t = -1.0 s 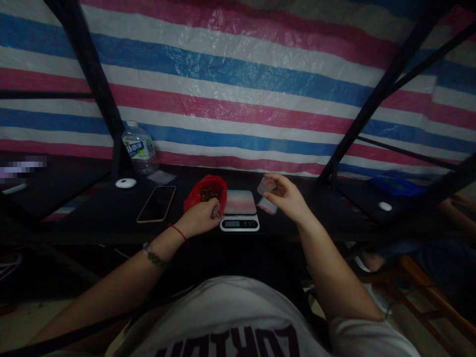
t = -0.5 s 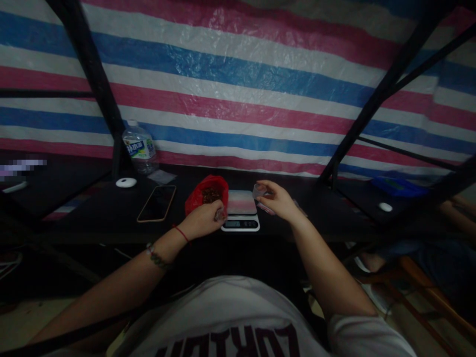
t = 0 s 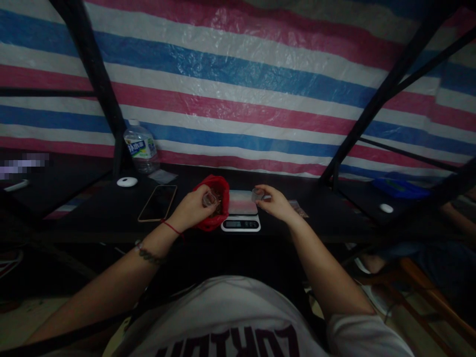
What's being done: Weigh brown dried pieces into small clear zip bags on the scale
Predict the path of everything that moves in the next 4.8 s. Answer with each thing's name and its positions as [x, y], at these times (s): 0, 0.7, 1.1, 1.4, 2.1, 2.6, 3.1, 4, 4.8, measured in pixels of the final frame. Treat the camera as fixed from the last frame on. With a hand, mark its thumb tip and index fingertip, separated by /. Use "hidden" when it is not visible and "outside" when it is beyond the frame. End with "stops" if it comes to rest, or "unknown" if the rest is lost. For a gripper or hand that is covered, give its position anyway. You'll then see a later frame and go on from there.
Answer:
red plastic bag of brown dried pieces: [211, 201] [201, 191] stops
small clear plastic cup: [258, 194] [259, 194] [261, 194] [263, 193] [247, 193] [246, 201] stops
small clear zip bag of brown pieces: [208, 199] [186, 189] [186, 190] [188, 190] [187, 190] [187, 190] [188, 191] [188, 192] [200, 196]
left hand: [217, 205]/[213, 200] [193, 194]/[186, 191] [192, 194]/[185, 191] [194, 195]/[187, 191] [193, 195]/[187, 192] [193, 195]/[187, 191] [193, 195]/[188, 192] [194, 196]/[188, 192] [205, 201]/[201, 196]
right hand: [258, 202]/[254, 188] [259, 202]/[257, 188] [260, 200]/[260, 188] [262, 198]/[261, 186] [247, 197]/[245, 185] [251, 199]/[252, 183] [262, 216]/[269, 222] [254, 224]/[262, 228] [253, 222]/[263, 227]

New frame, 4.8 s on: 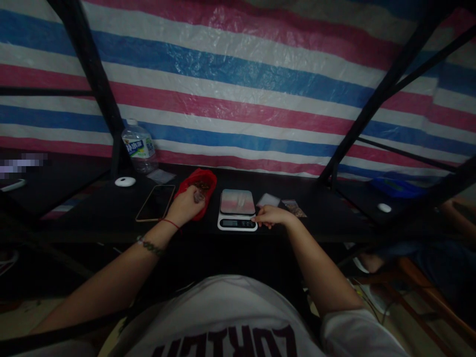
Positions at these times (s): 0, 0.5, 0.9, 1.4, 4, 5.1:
red plastic bag of brown dried pieces: [198, 189] [208, 196] [208, 202] [205, 203] hidden [204, 195]
small clear plastic cup: [242, 200] [242, 200] [240, 196] [216, 190] [238, 188] [247, 195]
small clear zip bag of brown pieces: [198, 195] [222, 212] [193, 191] [194, 197] hidden [212, 222]
left hand: [203, 201]/[199, 196] [224, 215]/[221, 211] [199, 197]/[194, 194] [197, 201]/[193, 199] unknown
right hand: [251, 221]/[261, 227] [252, 207]/[260, 213] [236, 200]/[234, 190] [219, 192]/[214, 192] [235, 194]/[233, 187] [247, 200]/[246, 191]

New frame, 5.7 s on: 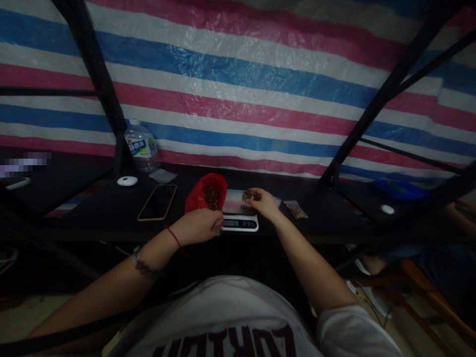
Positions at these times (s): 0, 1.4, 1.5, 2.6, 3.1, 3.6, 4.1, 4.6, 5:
small clear plastic cup: [248, 196] [244, 199] [244, 199] [244, 199] [244, 199] [244, 200] [246, 192] [239, 200] [238, 197]
small clear zip bag of brown pieces: [217, 226] [230, 223] [229, 217] [220, 198] [202, 188] [215, 197] [222, 203] [225, 207] [226, 206]
left hand: [217, 228]/[217, 228] [233, 229]/[237, 213] [231, 226]/[236, 204] [232, 194]/[228, 187] [214, 182]/[208, 176] [228, 193]/[223, 185] [233, 207]/[228, 198] [238, 213]/[233, 204] [238, 210]/[234, 200]
right hand: [248, 201]/[247, 192] [230, 223]/[226, 225] [229, 223]/[225, 217] [243, 182]/[239, 185] [213, 210]/[209, 209] [243, 199]/[249, 186] [241, 199]/[242, 188] [234, 210]/[235, 197] [237, 205]/[234, 187]

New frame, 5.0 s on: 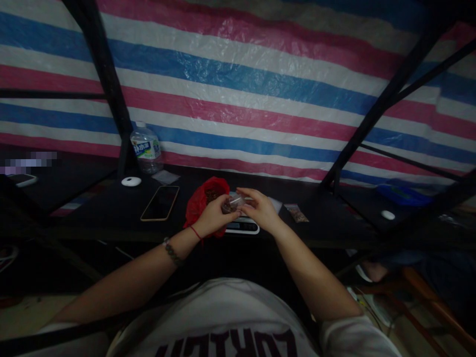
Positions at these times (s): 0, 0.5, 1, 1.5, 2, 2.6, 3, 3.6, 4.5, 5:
small clear zip bag of brown pieces: [228, 208] [225, 209] [224, 210] [224, 230] [240, 214] stops
left hand: [240, 212]/[235, 203] [237, 209]/[233, 197] [235, 209]/[233, 196] [234, 221]/[243, 211] [245, 226]/[246, 213] [244, 215]/[246, 202] [238, 204]/[239, 200] [235, 203]/[236, 206] [236, 206]/[234, 207] [235, 204]/[233, 202]
right hand: [239, 207]/[236, 190] [244, 204]/[242, 184] [246, 206]/[247, 192] [238, 221]/[236, 220] [248, 207]/[250, 208] [251, 203]/[249, 204] [247, 206]/[250, 209] [247, 203]/[250, 207] [246, 202]/[248, 204] [245, 200]/[248, 203]

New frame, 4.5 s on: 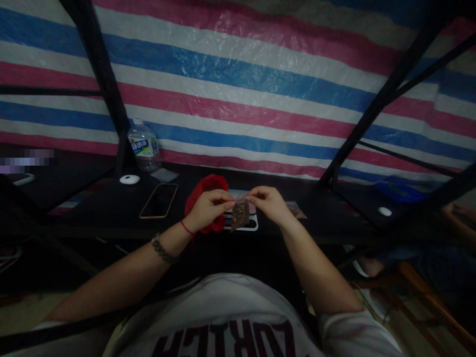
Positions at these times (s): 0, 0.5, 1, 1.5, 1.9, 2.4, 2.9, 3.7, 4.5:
small clear zip bag of brown pieces: [239, 212] [237, 210] [235, 212] [237, 214] [233, 207] [233, 206] [233, 204] [231, 206] [230, 211]
left hand: [234, 203]/[233, 204] [234, 201]/[232, 199] [235, 202]/[233, 204] [236, 201]/[234, 202] [233, 197]/[231, 196] [234, 202]/[233, 197] [234, 204]/[231, 193] [231, 198]/[229, 198] [234, 202]/[233, 203]
right hand: [244, 199]/[247, 201] [244, 197]/[247, 200] [241, 200]/[243, 203] [237, 204]/[237, 198] [228, 217]/[226, 208] [228, 214]/[227, 206] [233, 203]/[231, 193] [237, 199]/[240, 198] [234, 203]/[236, 202]

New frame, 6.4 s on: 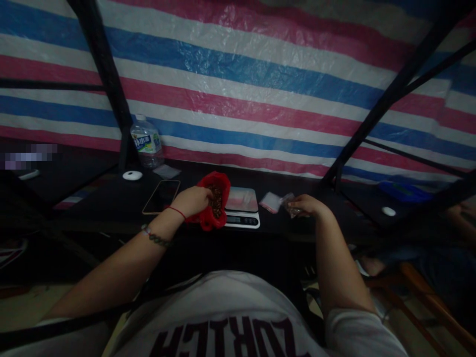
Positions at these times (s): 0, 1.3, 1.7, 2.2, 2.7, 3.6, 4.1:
small clear plastic cup: hidden [216, 197] [214, 198] [214, 194] [213, 190] [218, 183] [253, 181]

